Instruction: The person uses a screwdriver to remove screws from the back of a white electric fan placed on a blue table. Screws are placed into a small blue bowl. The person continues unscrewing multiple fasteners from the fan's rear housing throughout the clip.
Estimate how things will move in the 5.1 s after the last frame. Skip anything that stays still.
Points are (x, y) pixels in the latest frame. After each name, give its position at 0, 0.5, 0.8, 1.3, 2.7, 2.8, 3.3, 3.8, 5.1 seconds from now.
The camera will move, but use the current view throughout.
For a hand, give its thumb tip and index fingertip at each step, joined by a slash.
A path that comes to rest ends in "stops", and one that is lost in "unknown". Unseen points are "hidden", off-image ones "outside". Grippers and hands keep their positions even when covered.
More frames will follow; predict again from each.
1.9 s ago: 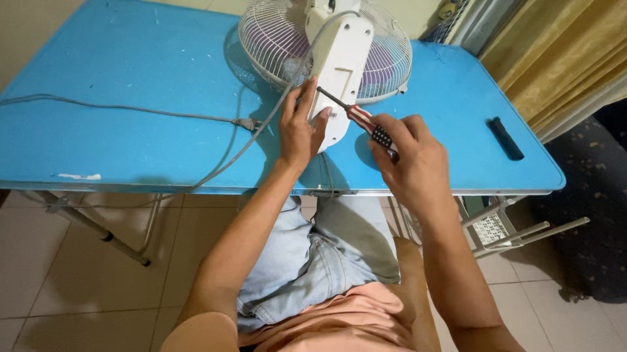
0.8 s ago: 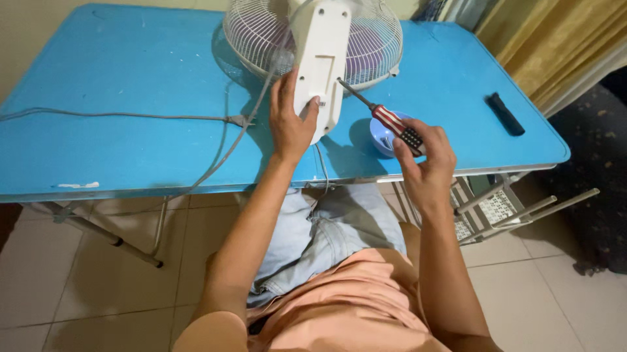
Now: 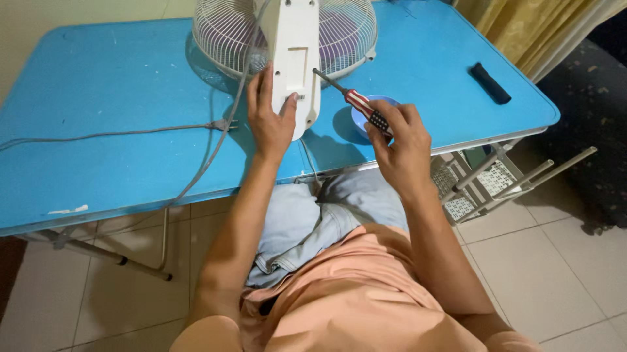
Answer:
white electric fan: (290, 43) (290, 47) (290, 50) (291, 55) (294, 57) (293, 57) stops
flag-patterned screwdriver: (359, 103) (359, 102) (361, 100) (360, 101) (365, 94) (363, 93) (363, 99) (357, 96) (337, 151)
left hand: (295, 97)/(270, 64) (293, 98)/(272, 64) (292, 101)/(264, 64) (291, 115)/(263, 73) (292, 118)/(272, 77) (291, 118)/(271, 76) (291, 117)/(271, 77) (290, 118)/(270, 77) (298, 131)/(268, 82)
right hand: (369, 125)/(375, 103) (372, 108)/(376, 103) (376, 112)/(385, 101) (372, 115)/(386, 97) (375, 107)/(383, 89) (376, 104)/(382, 88) (373, 111)/(383, 97) (371, 99)/(376, 100) (349, 160)/(359, 148)

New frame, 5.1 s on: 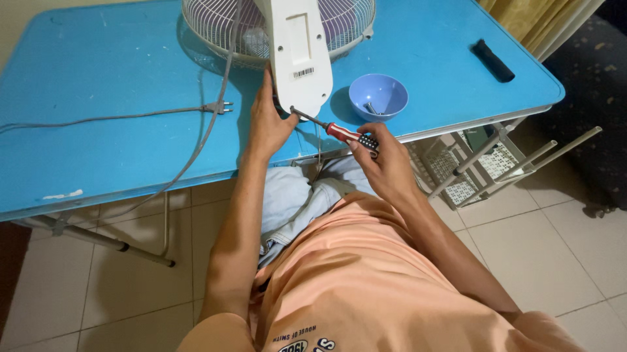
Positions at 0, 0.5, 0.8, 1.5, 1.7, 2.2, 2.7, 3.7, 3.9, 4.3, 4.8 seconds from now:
white electric fan: (290, 29) (290, 28) (290, 24) (286, 16) stops
flag-patterned screwdriver: (339, 133) (338, 131) (340, 134) (326, 143) (328, 139) (326, 139) (323, 134) (330, 131) (328, 134) (359, 129) (356, 130)
right hand: (351, 142)/(361, 129) (355, 141)/(364, 131) (361, 136)/(361, 134) (339, 161)/(347, 139) (342, 154)/(347, 131) (339, 161)/(345, 135) (339, 141)/(343, 133) (359, 127)/(349, 131) (355, 136)/(348, 132) (372, 144)/(374, 133) (370, 144)/(372, 131)

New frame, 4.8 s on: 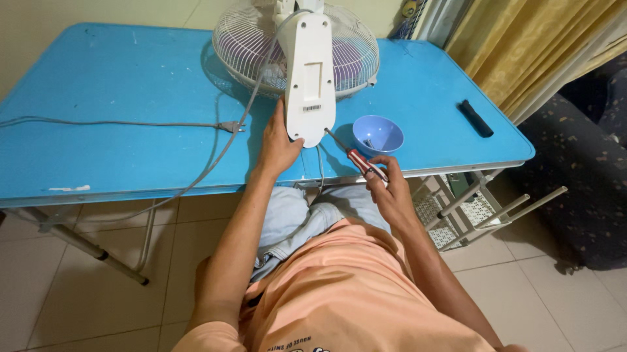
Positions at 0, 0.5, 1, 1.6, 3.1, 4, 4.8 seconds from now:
white electric fan: (305, 60) (305, 59) (309, 59) (301, 51) (317, 49) stops
flag-patterned screwdriver: (359, 159) (359, 158) (359, 157) (432, 136) (411, 142) (413, 134) (413, 134)
left hand: (301, 139)/(278, 95) (302, 140)/(278, 95) (300, 140)/(280, 94) (301, 127)/(272, 91) (382, 124)/(385, 121) (373, 133)/(381, 133) (378, 143)/(381, 140)
right hand: (370, 173)/(372, 161) (367, 176)/(371, 157) (371, 167)/(371, 158) (439, 152)/(446, 139) (418, 156)/(443, 139) (389, 159)/(388, 147) (389, 162)/(389, 147)

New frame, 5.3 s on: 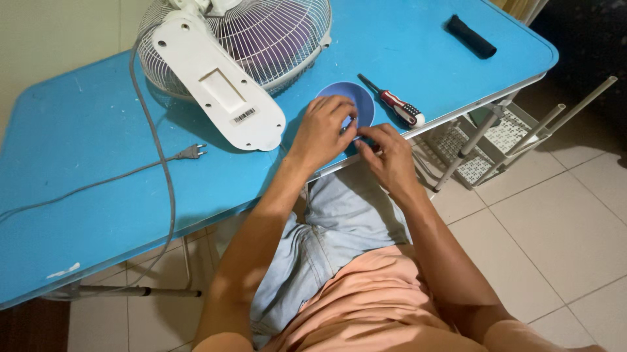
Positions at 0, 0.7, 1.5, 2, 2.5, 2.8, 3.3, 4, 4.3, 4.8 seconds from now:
small blue bowl: (346, 110) (326, 110) stops
small metal screw: hidden (330, 114) (268, 105) (260, 87) (247, 89) hidden hidden hidden hidden (210, 15)
left hand: (354, 123)/(353, 115) (328, 116)/(327, 106) (264, 108)/(261, 102) (211, 53)/(183, 16) (189, 54)/(151, 8) (211, 59)/(174, 10) (220, 52)/(191, 9) (220, 49)/(199, 4) (209, 26)/(201, 12) (207, 17)/(198, 11)
right hand: (357, 143)/(359, 130) (350, 130)/(351, 115) (272, 106)/(272, 100) (264, 87)/(261, 82) (254, 91)/(250, 83) (238, 58)/(238, 50) (218, 15)/(217, 6) (218, 13)/(221, 1) (219, 17)/(218, 8) (220, 11)/(227, 7)

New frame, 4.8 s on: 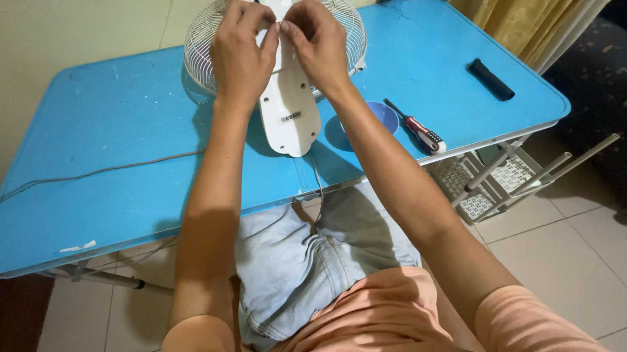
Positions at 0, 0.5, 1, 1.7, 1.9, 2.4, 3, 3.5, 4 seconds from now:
flag-patterned screwdriver: (415, 127) (415, 127) (415, 127) (415, 127) (416, 126) (434, 100) (350, 73) (350, 70) (351, 60)
left hand: (275, 26)/(270, 20) (273, 25)/(265, 12) (275, 25)/(265, 13) (272, 22)/(262, 8) (275, 25)/(265, 11) (275, 25)/(265, 12) stops
right hand: (285, 22)/(292, 20) (284, 27)/(289, 28) (282, 27)/(288, 29) (388, 82)/(391, 72) (419, 132)/(428, 111) (433, 115)/(442, 100) (357, 92)/(362, 73) (357, 89)/(363, 69) (353, 78)/(364, 53)

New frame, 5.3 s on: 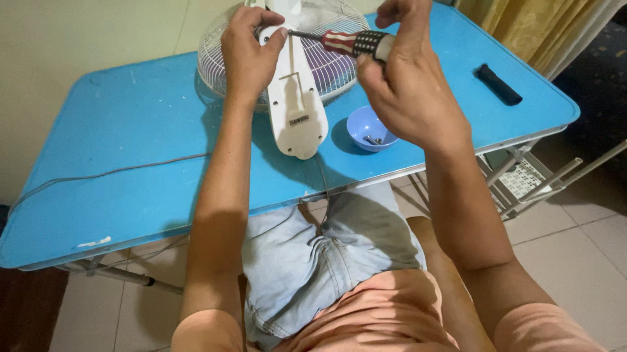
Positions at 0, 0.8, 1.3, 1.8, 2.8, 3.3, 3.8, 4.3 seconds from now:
white electric fan: (289, 66) (289, 54) (292, 52) (293, 52) (294, 52) (289, 59) stops
flag-patterned screwdriver: (339, 42) (346, 40) (348, 41) (347, 37) (354, 31) (348, 44) (347, 43) (345, 48)
left hand: (284, 34)/(277, 25) (287, 29)/(283, 15) (288, 30)/(285, 16) (289, 32)/(286, 19) (292, 32)/(288, 19) (294, 36)/(290, 23) stops
right hand: (363, 47)/(393, 1) (361, 61)/(386, 20) (360, 71)/(383, 32) (361, 56)/(383, 26) (367, 53)/(393, 8) (365, 54)/(388, 20) (369, 50)/(396, 9) (376, 71)/(393, 25)

